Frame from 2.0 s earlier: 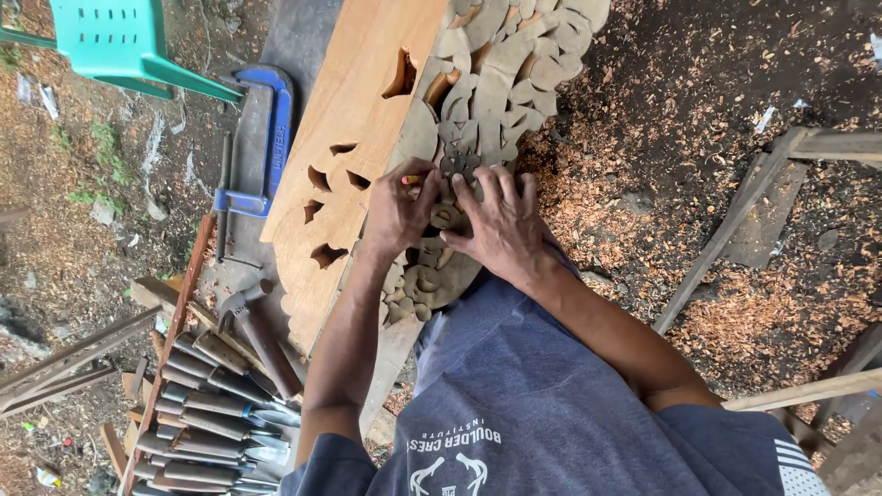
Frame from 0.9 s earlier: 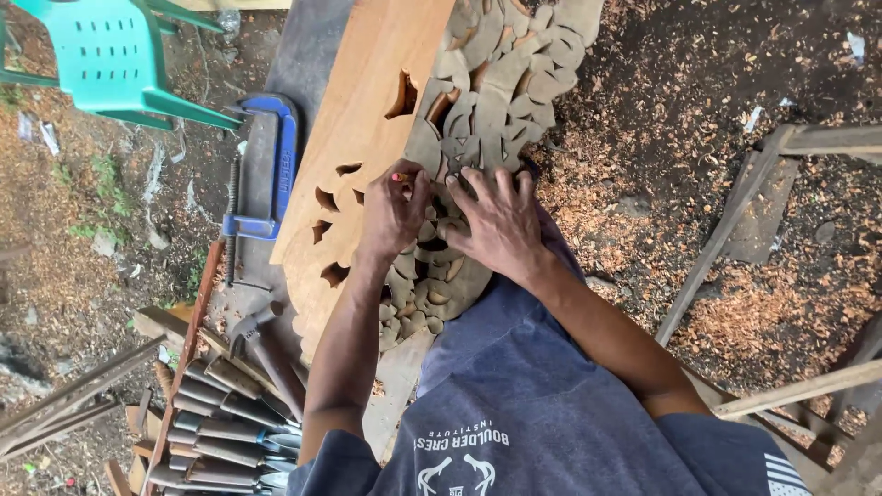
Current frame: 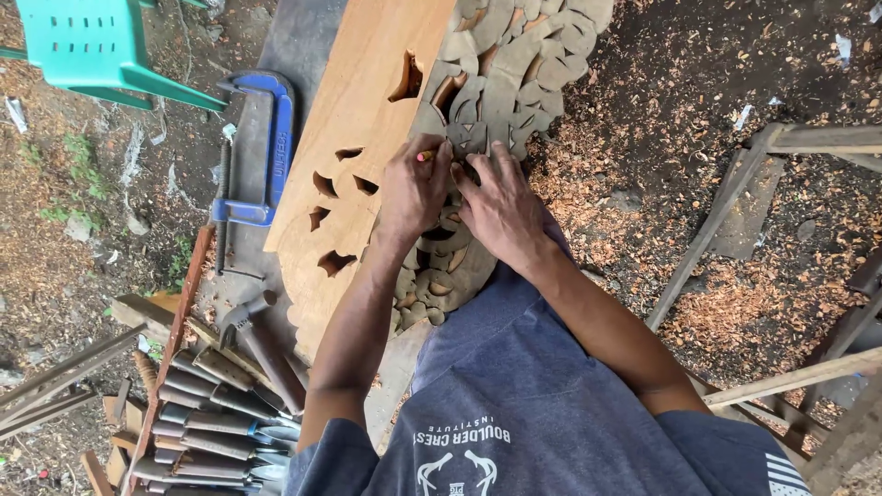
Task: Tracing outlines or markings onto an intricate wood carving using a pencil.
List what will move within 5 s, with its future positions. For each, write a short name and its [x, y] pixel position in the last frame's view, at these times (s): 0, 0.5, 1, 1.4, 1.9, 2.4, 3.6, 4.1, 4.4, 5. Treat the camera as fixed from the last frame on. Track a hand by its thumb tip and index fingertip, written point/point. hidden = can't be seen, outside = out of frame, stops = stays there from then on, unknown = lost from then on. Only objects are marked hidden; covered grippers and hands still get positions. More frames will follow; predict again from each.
yellow pencil with red eraser: [427, 156] [416, 176] [433, 141] [424, 156] [422, 153] [423, 159] [445, 134] [460, 131] [457, 141] [458, 168]
left hand: [447, 148]/[442, 144] [437, 166]/[435, 163] [458, 138]/[454, 135] [450, 147]/[449, 147] [450, 151]/[447, 149] [448, 151]/[445, 151] [471, 121]/[469, 120] [481, 120]/[476, 118] [479, 136]/[474, 136] [480, 162]/[478, 160]
right hand: [462, 211]/[457, 171] [466, 208]/[460, 173] [464, 208]/[459, 175] [461, 203]/[474, 167] [477, 196]/[474, 169] [480, 189]/[477, 162] [477, 189]/[484, 169] [481, 185]/[485, 166] [481, 185]/[486, 164] [483, 185]/[505, 124]

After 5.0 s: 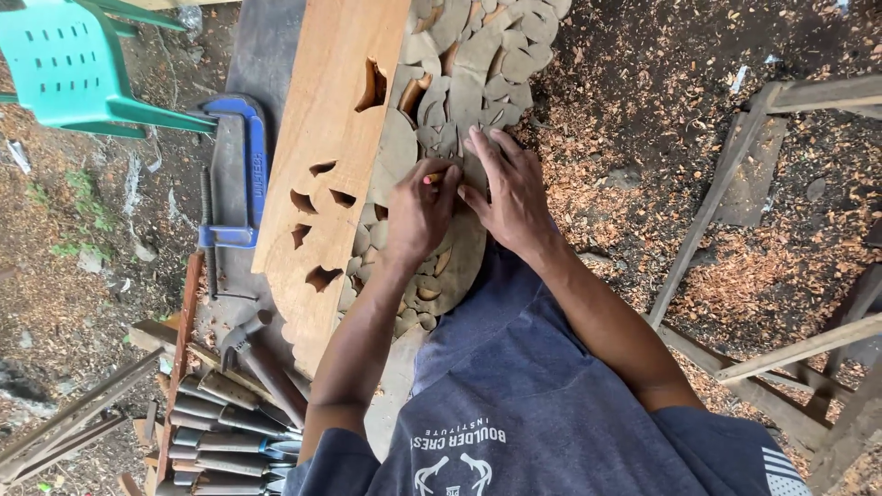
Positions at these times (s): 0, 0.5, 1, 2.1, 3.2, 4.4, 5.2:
yellow pencil with red eraser: [433, 178] [433, 184] [429, 193] [404, 168] [412, 162] [398, 123] [425, 182]
left hand: [455, 170]/[453, 167] [456, 176]/[454, 167] [454, 188]/[451, 180] [435, 163]/[436, 161] [432, 153]/[430, 152] [416, 113]/[416, 113] [434, 158]/[424, 145]
right hand: [462, 191]/[476, 128] [464, 200]/[469, 166] [464, 207]/[470, 169] [466, 212]/[468, 156] [467, 210]/[463, 164] [461, 204]/[468, 146] [464, 166]/[458, 129]

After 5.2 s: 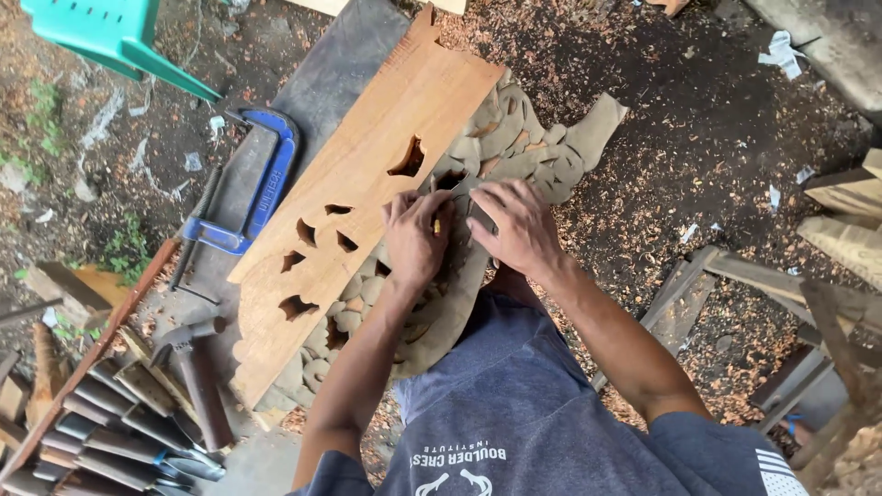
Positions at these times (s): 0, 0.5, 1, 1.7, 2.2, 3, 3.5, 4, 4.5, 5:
yellow pencil with red eraser: [437, 225] [432, 221] [444, 213] [398, 218] [451, 243] [367, 228] [413, 232] [476, 213] [476, 224] [468, 239]
left hand: [452, 208]/[448, 195] [442, 212]/[437, 194] [460, 207]/[455, 202] [407, 210]/[408, 213] [467, 236]/[461, 227] [372, 220]/[372, 217] [426, 221]/[422, 215] [496, 206]/[491, 199] [495, 214]/[491, 205] [485, 227]/[480, 221]
right hand: [471, 224]/[476, 192] [480, 220]/[474, 180] [481, 220]/[476, 182] [482, 222]/[479, 184] [483, 220]/[480, 183] [485, 221]/[480, 181] [487, 223]/[483, 181] [485, 226]/[484, 180] [483, 225]/[483, 180] [490, 222]/[482, 179]

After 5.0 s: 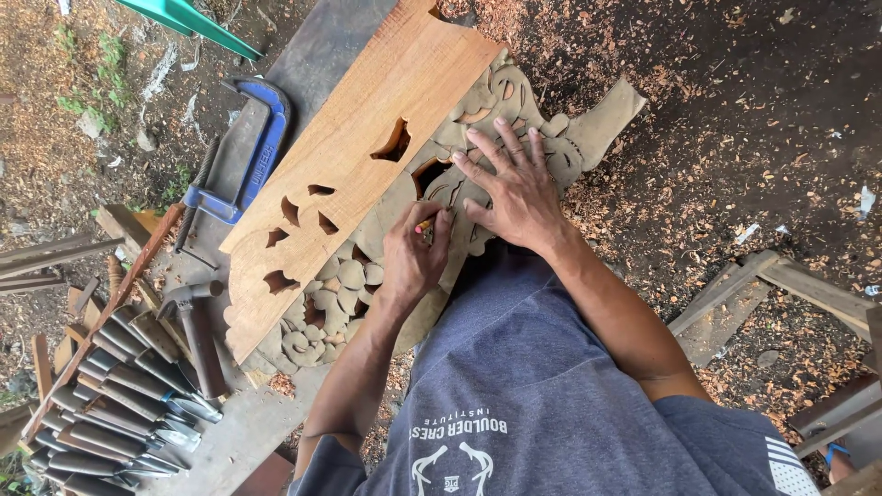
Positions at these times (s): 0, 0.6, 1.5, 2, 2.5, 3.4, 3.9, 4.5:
yellow pencil with red eraser: [426, 225] [443, 167] [438, 171] [454, 136] [399, 136] [418, 154] [404, 122] [456, 108]
left hand: [444, 214]/[441, 207] [460, 160]/[456, 154] [457, 168]/[452, 161] [476, 142]/[473, 138] [421, 129]/[421, 137] [434, 148]/[430, 145] [422, 117]/[422, 119] [473, 109]/[470, 102]
right hand: [464, 205]/[458, 158] [466, 201]/[474, 165] [471, 187]/[480, 169] [471, 187]/[478, 171] [472, 187]/[471, 153] [473, 190]/[463, 146] [471, 194]/[474, 131] [470, 193]/[473, 144]

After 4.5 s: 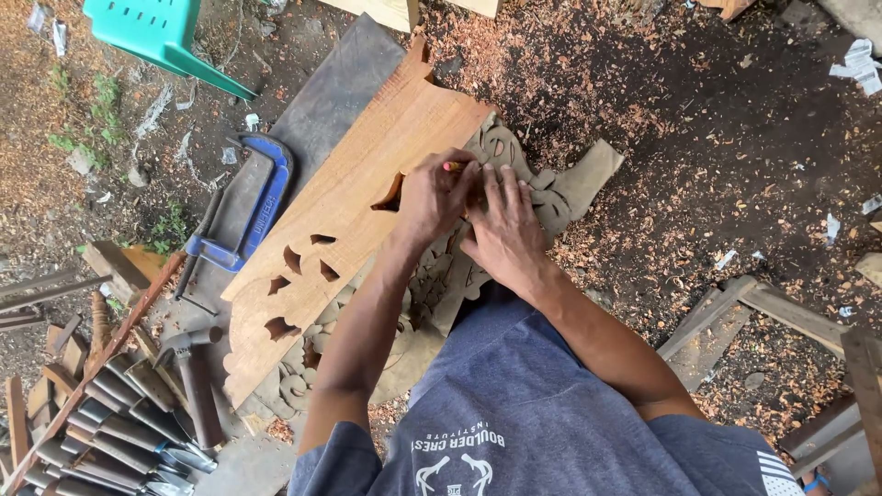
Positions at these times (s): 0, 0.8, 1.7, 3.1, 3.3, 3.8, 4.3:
yellow pencil with red eraser: [456, 167] [436, 178] [446, 163] [460, 166] [458, 164] [417, 165] [438, 189]
left hand: [472, 168]/[469, 161] [451, 171]/[448, 163] [465, 146]/[461, 142] [478, 162]/[473, 153] [479, 159]/[473, 151] [435, 158]/[438, 160] [453, 183]/[451, 176]
right hand: [469, 240]/[472, 195] [471, 231]/[470, 183] [472, 230]/[479, 201] [487, 224]/[478, 207] [487, 225]/[477, 209] [480, 224]/[497, 186] [479, 225]/[479, 190]

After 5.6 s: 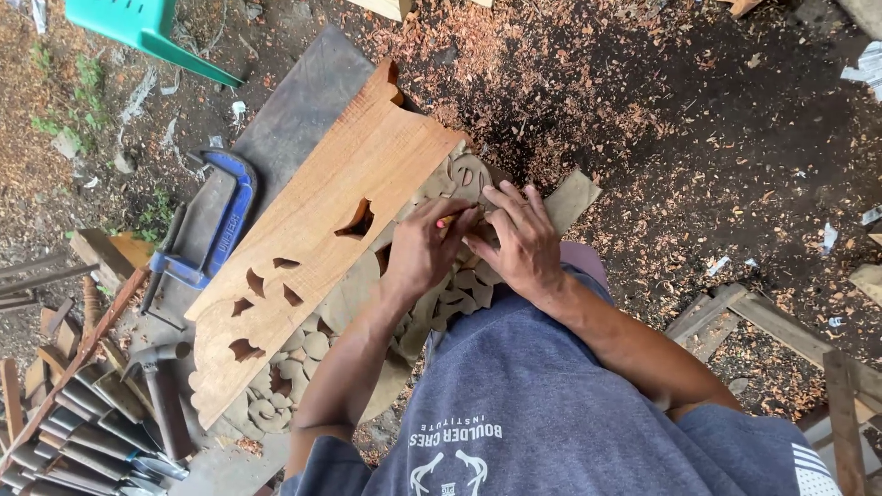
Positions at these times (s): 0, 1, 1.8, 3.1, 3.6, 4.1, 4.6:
yellow pencil with red eraser: [449, 219] [425, 204] [410, 237] [459, 225] [454, 227] [460, 228] [467, 221]
left hand: [466, 217]/[463, 207] [453, 207]/[456, 208] [432, 232]/[429, 226] [478, 225]/[475, 214] [473, 224]/[467, 218] [485, 225]/[481, 215] [492, 224]/[487, 215]
right hand: [467, 241]/[490, 216] [469, 244]/[490, 224] [472, 248]/[464, 224] [476, 244]/[493, 182] [496, 226]/[493, 183] [501, 229]/[497, 178] [498, 230]/[501, 171]

